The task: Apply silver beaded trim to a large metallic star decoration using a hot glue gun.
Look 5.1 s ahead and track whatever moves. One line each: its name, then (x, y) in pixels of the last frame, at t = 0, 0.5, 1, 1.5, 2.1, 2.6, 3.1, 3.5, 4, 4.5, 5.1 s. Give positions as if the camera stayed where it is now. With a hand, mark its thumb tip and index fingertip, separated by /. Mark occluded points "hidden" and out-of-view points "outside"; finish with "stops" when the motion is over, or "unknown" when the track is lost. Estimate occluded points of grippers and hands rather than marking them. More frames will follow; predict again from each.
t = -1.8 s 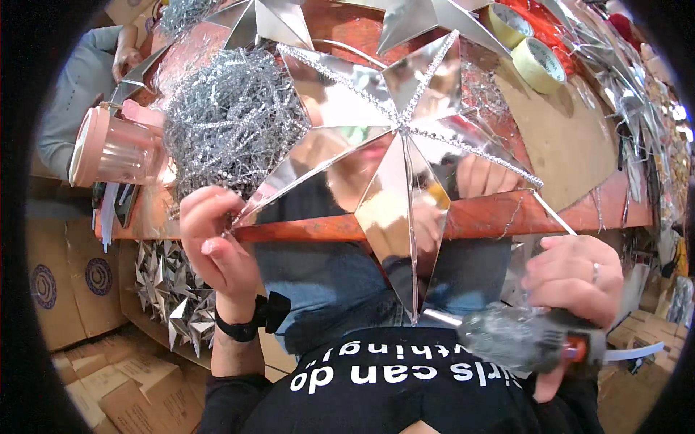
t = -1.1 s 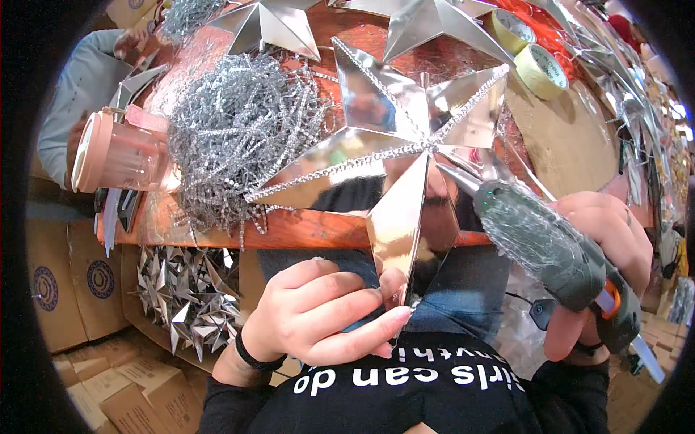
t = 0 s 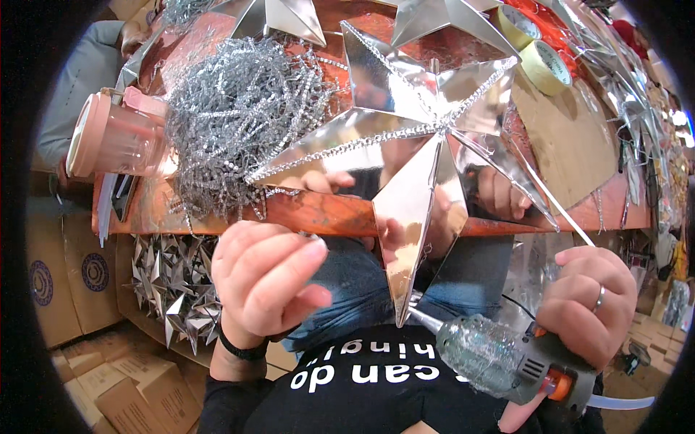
large shiny silver star: (443, 127) (442, 135) (440, 151) stops
dark green hot glue gun: (510, 360) (632, 239) (588, 127) (597, 133) stops
silver beaded trim strand: hidden hidden hidden hidden hidden (593, 180) (534, 137) (525, 148) (532, 175) (563, 229) (470, 115)
left hand: (341, 295)/(318, 245) (323, 266)/(268, 175) (267, 120)/(260, 106) unknown
right hand: (530, 351)/(545, 318) (658, 261)/(627, 208) (598, 144)/(593, 166) unknown

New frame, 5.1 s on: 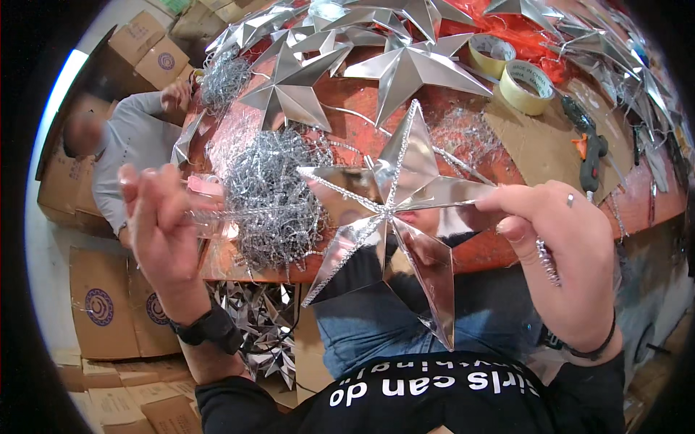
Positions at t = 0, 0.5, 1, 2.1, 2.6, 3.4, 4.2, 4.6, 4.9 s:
large shiny silver star: (389, 212) (389, 212) (389, 212) (389, 212) (389, 212) (381, 205) (371, 208) (366, 209) (366, 209)
silver beaded trim strand: (358, 209) (401, 278) (426, 239) (491, 277) (451, 248) (448, 220) (449, 225) stops
left hand: (146, 175)/(136, 173) (403, 307)/(407, 268) (370, 249)/(371, 239) (444, 300)/(457, 231) (391, 256)/(392, 250) (376, 214)/(350, 215) (368, 206)/(348, 202) stops
right hand: (504, 228)/(499, 202) (440, 224)/(410, 154) (460, 265)/(467, 225) (485, 314)/(491, 301) (510, 241)/(509, 227) (520, 229)/(514, 215) (526, 238)/(524, 216) (525, 243)/(526, 223) (525, 244)/(526, 225)

